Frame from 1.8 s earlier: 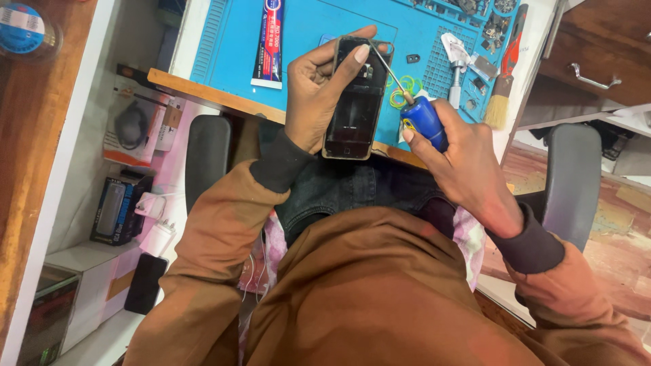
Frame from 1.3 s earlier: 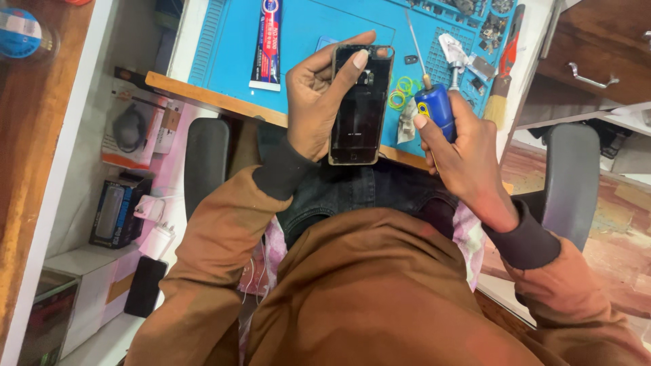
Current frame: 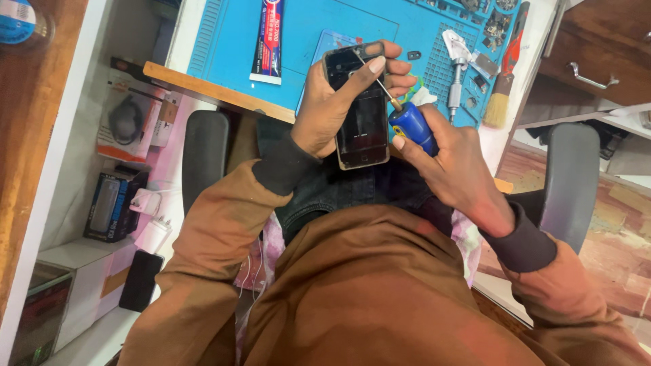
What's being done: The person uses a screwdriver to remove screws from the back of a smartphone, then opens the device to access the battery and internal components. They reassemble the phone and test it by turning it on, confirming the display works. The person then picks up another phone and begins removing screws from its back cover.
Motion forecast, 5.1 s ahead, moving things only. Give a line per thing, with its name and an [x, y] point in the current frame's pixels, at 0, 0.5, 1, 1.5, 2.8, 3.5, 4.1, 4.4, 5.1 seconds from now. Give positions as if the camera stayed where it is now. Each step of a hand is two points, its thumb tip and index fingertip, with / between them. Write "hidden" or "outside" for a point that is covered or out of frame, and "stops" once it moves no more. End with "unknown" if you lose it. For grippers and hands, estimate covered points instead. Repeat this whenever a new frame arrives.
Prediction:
black phone back cover: [357, 107] [357, 105] [356, 102] [354, 99] [393, 128] [385, 108] [383, 106] stops
blue electric screwdriver: [415, 130] [418, 129] [416, 129] [414, 130] [485, 94] [388, 183] [389, 177] [391, 177] [402, 165]
left hand: [376, 63]/[393, 50] [376, 61]/[392, 50] [374, 61]/[386, 45] [374, 61]/[381, 36] [393, 96]/[434, 71] [378, 77]/[416, 46] [376, 75]/[413, 45] [365, 60]/[410, 41] [354, 45]/[413, 43]
right hand: [395, 137]/[411, 131] [398, 133]/[408, 127] [396, 132]/[408, 127] [395, 133]/[406, 124] [444, 102]/[477, 79] [373, 194]/[369, 164] [376, 188]/[372, 149] [378, 184]/[373, 147] [388, 170]/[390, 150]

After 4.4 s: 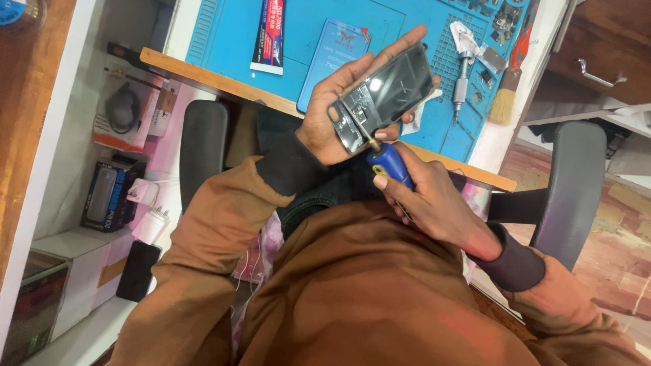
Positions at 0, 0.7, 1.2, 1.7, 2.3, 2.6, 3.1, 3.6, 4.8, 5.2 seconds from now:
black phone back cover: [381, 99] [383, 96] [382, 93] [388, 97] [390, 110] [402, 131] [403, 135] [398, 133] [399, 127] [401, 125]
blue electric screwdriver: [392, 173] [404, 161] [420, 150] [409, 156] [420, 162] [420, 182] [426, 183] [424, 181] [425, 178] [434, 175]
left hand: [369, 52]/[417, 33] [358, 35]/[420, 35] [360, 37]/[421, 33] [343, 36]/[418, 64] [370, 110]/[432, 50] [375, 145]/[448, 65] [375, 161]/[447, 69] [363, 157]/[444, 69] [364, 147]/[446, 71] [368, 148]/[453, 70]
right hand: [378, 180]/[375, 142] [389, 166]/[392, 145] [403, 151]/[405, 148] [392, 162]/[394, 144] [404, 168]/[405, 155] [404, 190]/[403, 163] [413, 193]/[410, 169] [412, 186]/[411, 155] [413, 181]/[412, 151] [417, 179]/[417, 148]

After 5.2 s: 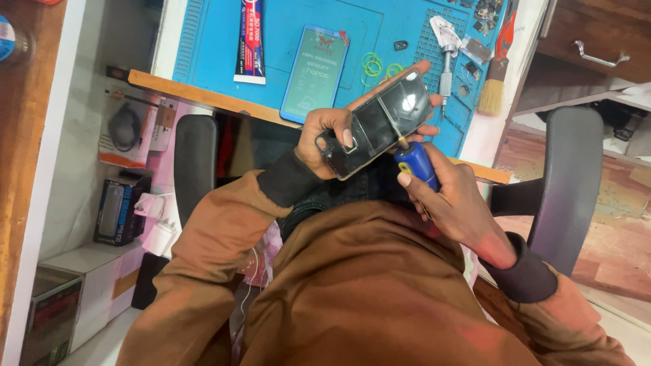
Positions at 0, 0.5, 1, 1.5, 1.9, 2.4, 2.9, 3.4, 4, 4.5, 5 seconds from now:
black phone back cover: [374, 124] [376, 125] [376, 125] [378, 125] [387, 132] [386, 138] stops
blue electric screwdriver: [418, 171] [418, 167] [430, 161] [437, 156] [455, 162] [449, 163] [448, 160] [445, 161] [448, 163] [443, 167] [440, 168]
left hand: [341, 148]/[424, 66] [339, 143]/[423, 65] [341, 144]/[420, 64] [343, 148]/[422, 63] [355, 161]/[429, 74] [365, 164]/[428, 76] [359, 162]/[426, 74] stops
right hand: [400, 176]/[401, 146] [401, 170]/[404, 150] [413, 161]/[416, 145] [420, 155]/[424, 149] [436, 166]/[442, 153] [432, 170]/[438, 153] [431, 166]/[438, 154] [429, 164]/[437, 156] [430, 167]/[438, 156] [428, 169]/[424, 154] [428, 171]/[419, 143]

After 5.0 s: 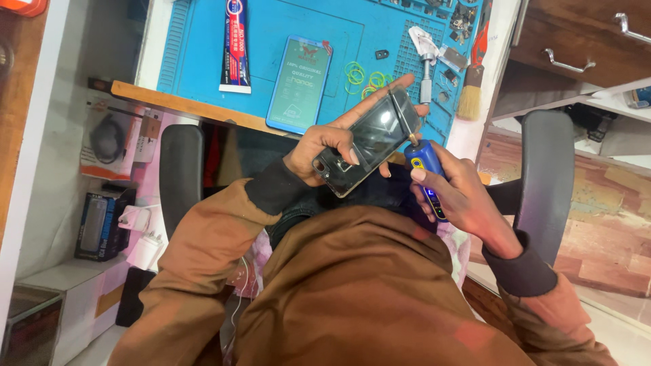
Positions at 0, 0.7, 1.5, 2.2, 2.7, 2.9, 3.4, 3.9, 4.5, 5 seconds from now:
left hand: [347, 164]/[408, 75] [344, 163]/[408, 80] [340, 167]/[409, 90] [342, 165]/[411, 88] [350, 173]/[410, 81] [352, 174]/[408, 77] [387, 140]/[406, 85] [388, 125]/[408, 92] [385, 122]/[403, 89] [384, 120]/[398, 78]
right hand: [415, 173]/[405, 146] [423, 162]/[415, 144] [407, 168]/[409, 164] [409, 167]/[412, 166] [411, 165]/[409, 157] [416, 164]/[412, 152] [405, 175]/[402, 163] [406, 170]/[398, 164] [406, 169]/[398, 164] [419, 159]/[415, 157]

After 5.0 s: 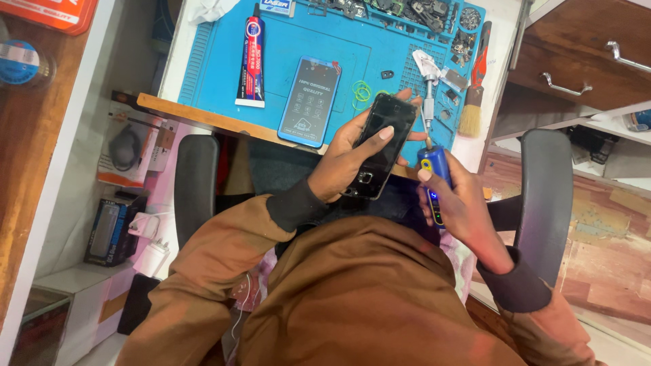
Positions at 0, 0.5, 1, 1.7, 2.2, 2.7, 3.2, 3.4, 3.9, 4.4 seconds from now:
black phone back cover: [379, 147] [374, 162] [375, 164] [374, 163] [422, 227] [413, 217] stops
blue electric screwdriver: [433, 176] [416, 182] [415, 183] [414, 183] [352, 144] [348, 152] [351, 151] [348, 151] [336, 145] [331, 158]
left hand: [390, 131]/[403, 92] [391, 131]/[413, 110] [391, 130]/[410, 116] [386, 124]/[408, 109] [437, 237]/[464, 229] [426, 230]/[453, 225] [423, 225]/[449, 216] stops
right hand: [422, 169]/[418, 167] [401, 185]/[403, 180] [402, 182]/[404, 177] [404, 183]/[407, 182] [344, 161]/[336, 130] [343, 171]/[329, 143] [349, 172]/[335, 143] [344, 173]/[331, 145] [329, 168]/[317, 136] [327, 180]/[310, 151]

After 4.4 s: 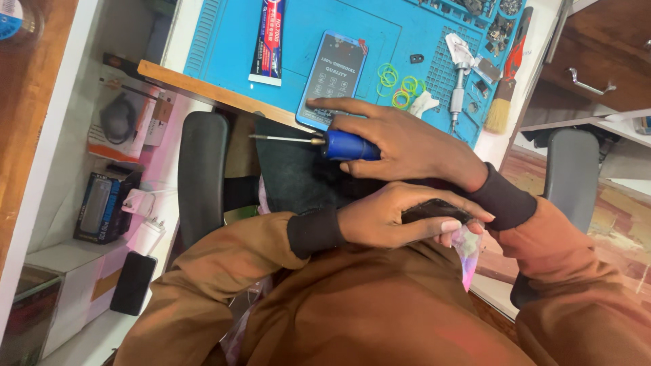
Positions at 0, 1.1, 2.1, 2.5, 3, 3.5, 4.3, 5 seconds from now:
black phone back cover: [437, 213] [436, 213] [438, 214] [439, 215] [439, 214] [438, 211] [389, 165] [373, 152]
blue electric screwdriver: [352, 146] [362, 143] [353, 155] [363, 150] [369, 143] [372, 138] [462, 100] [439, 155]
left hand: [453, 227]/[478, 217] [451, 228]/[477, 220] [453, 233]/[481, 222] [452, 234]/[482, 223] [453, 234]/[481, 222] [452, 228]/[479, 219] [410, 141]/[420, 101] [396, 116]/[418, 94]
right hand: [346, 170]/[330, 137] [352, 166]/[338, 131] [354, 178]/[341, 153] [358, 174]/[348, 145] [362, 165]/[355, 132] [359, 156]/[357, 128] [459, 97]/[441, 73] [423, 173]/[422, 144]

